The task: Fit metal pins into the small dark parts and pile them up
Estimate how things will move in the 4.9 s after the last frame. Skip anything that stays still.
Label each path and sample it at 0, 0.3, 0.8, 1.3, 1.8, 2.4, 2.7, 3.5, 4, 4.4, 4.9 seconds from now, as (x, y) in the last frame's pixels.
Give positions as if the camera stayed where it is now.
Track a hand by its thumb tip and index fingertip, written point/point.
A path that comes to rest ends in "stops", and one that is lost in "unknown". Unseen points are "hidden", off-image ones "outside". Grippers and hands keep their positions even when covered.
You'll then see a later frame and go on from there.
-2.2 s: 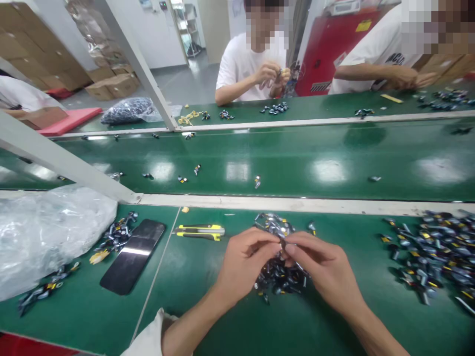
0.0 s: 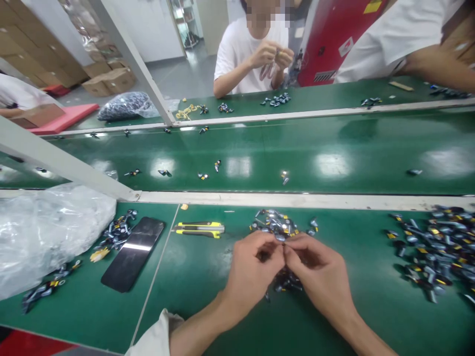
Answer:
dark blue earbud shell: (281, 238) (284, 237) (284, 240) (282, 240) (284, 239) (285, 241) (284, 241) (289, 250) (290, 250) (290, 254) (292, 256)
left hand: (281, 248)/(286, 249) (281, 245)/(290, 226) (282, 243)/(293, 235) (280, 241)/(290, 235) (283, 248)/(296, 243) (280, 247)/(291, 242) (280, 247)/(288, 242) (287, 257)/(295, 247) (287, 258)/(299, 247) (288, 259)/(298, 252) (287, 261)/(298, 252)
right hand: (284, 248)/(283, 252) (290, 247)/(288, 251) (289, 247)/(284, 250) (289, 245)/(282, 242) (289, 241)/(283, 235) (289, 236)/(283, 226) (288, 242)/(284, 237) (294, 251)/(295, 249) (295, 252)/(295, 251) (295, 256)/(295, 256) (298, 262)/(297, 258)

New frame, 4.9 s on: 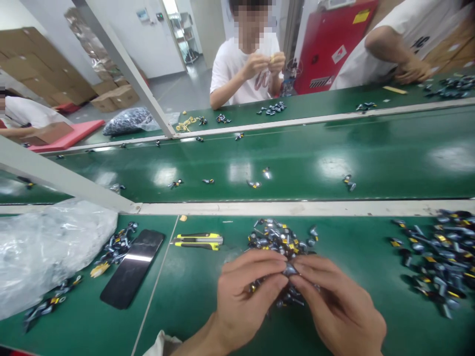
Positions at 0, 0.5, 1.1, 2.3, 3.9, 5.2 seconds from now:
dark blue earbud shell: (290, 269) (289, 269) (287, 267) (305, 328) (368, 178) (368, 178)
left hand: (283, 277)/(292, 268) (283, 275)/(292, 266) (285, 277)/(292, 270) outside/(318, 272) (282, 261)/(289, 264) (260, 230)/(268, 227)
right hand: (295, 276)/(292, 273) (297, 275)/(293, 274) (288, 268)/(293, 276) (303, 303)/(323, 355) (399, 166)/(397, 160) (277, 219)/(274, 219)

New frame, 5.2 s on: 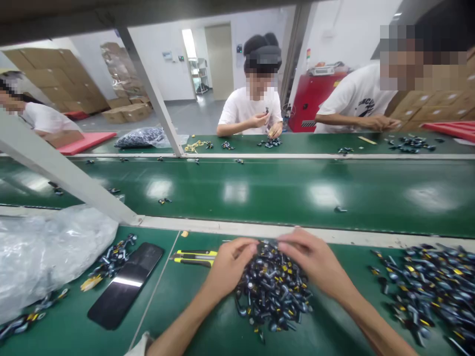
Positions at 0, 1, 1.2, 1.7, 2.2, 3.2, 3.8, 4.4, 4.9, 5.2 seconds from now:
dark blue earbud shell: hidden (278, 258) (278, 263) (275, 270) (275, 265) (275, 259) (274, 262) (275, 261) (273, 263) (275, 266)
left hand: (259, 248)/(266, 246) (271, 272)/(277, 265) (269, 274)/(276, 262) (279, 283)/(279, 288) (274, 277)/(284, 275) (273, 276)/(281, 269) (273, 279)/(281, 271) (278, 285)/(283, 278) (278, 289)/(283, 276) (281, 291)/(286, 279)
right hand: (274, 239)/(271, 239) (282, 275)/(277, 267) (286, 276)/(278, 269) (281, 282)/(272, 273) (278, 282)/(269, 273) (279, 276)/(271, 264) (277, 285)/(279, 280) (282, 281)/(282, 277) (286, 285)/(284, 276) (286, 286)/(287, 283)

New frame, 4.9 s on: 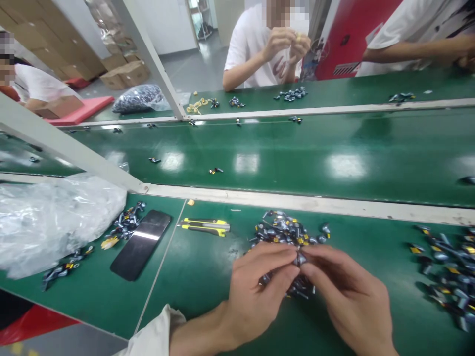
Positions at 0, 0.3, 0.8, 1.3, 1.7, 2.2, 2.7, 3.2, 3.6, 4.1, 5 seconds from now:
dark blue earbud shell: (301, 259) (305, 265) (321, 274) (349, 341) (324, 209) (345, 183) stops
dark blue earbud shell: (216, 170) (216, 170) (216, 170) (216, 170) (216, 170) (272, 201) (311, 253) (300, 254) (319, 264) (309, 253) (319, 260)
left hand: (294, 270)/(303, 257) (298, 273)/(308, 263) (304, 281)/(313, 273) outside/(356, 285) (260, 191)/(264, 184) (266, 202)/(271, 201) (291, 250)/(300, 241) (287, 250)/(296, 240) (297, 263)/(313, 246) (291, 256)/(306, 244) (296, 263)/(311, 249)
right hand: (303, 264)/(303, 256) (303, 265)/(306, 265) (305, 262)/(302, 297) (332, 300)/(325, 344) (309, 200)/(310, 216) (298, 209)/(289, 203) (305, 249)/(294, 229) (293, 256)/(285, 238) (304, 258)/(293, 237) (300, 256)/(299, 237) (307, 261)/(307, 254)

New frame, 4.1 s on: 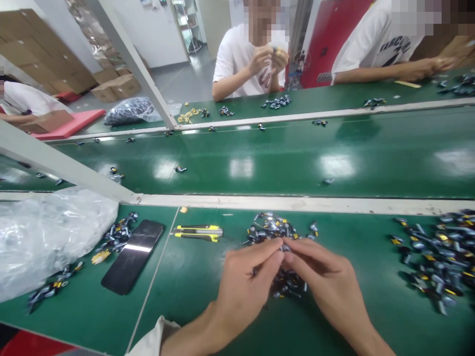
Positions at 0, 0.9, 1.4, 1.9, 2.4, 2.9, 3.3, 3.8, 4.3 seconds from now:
dark blue earbud shell: (284, 248) (292, 254) (289, 262) (295, 265) (292, 274) (303, 271) (293, 284) (317, 223) (333, 181)
dark blue earbud shell: (180, 169) (180, 169) (180, 169) (180, 169) (180, 169) (180, 169) (180, 169) (216, 170) (273, 225)
left hand: (278, 255)/(290, 243) (282, 262)/(293, 247) (292, 268)/(296, 258) (289, 273)/(300, 264) (290, 261)/(305, 260) (311, 275)/(307, 261) (309, 303)/(313, 262) (228, 170)/(228, 163) (262, 222)/(274, 214)
right hand: (286, 255)/(283, 236) (292, 259)/(290, 252) (294, 263)/(291, 262) (291, 264)/(289, 274) (292, 256)/(287, 291) (297, 252)/(298, 282) (293, 271)/(278, 298) (294, 183)/(291, 180) (300, 232)/(284, 240)

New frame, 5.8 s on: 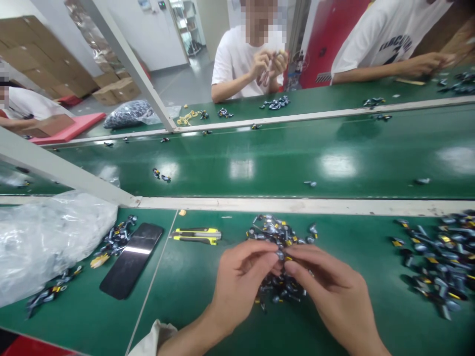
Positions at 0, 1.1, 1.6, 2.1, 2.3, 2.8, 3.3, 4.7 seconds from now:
dark blue earbud shell: (281, 255) (287, 259) (287, 259) (297, 276) (299, 302) (294, 201) (304, 177) (304, 177)
dark blue earbud shell: (166, 179) (166, 179) (166, 179) (166, 179) (166, 179) (166, 179) (221, 186) (285, 254)
left hand: (275, 256)/(281, 250) (278, 262)/(285, 257) (284, 269)/(288, 264) (294, 288)/(298, 288) (314, 326)/(298, 276) (233, 197)/(239, 193) (225, 193)/(225, 183) (279, 253)/(288, 249)
right hand: (289, 263)/(285, 256) (287, 263)/(279, 248) (287, 265)/(286, 258) (296, 267)/(293, 283) (299, 285)/(297, 300) (294, 204)/(289, 203) (300, 207)/(293, 204) (289, 257)/(283, 247)

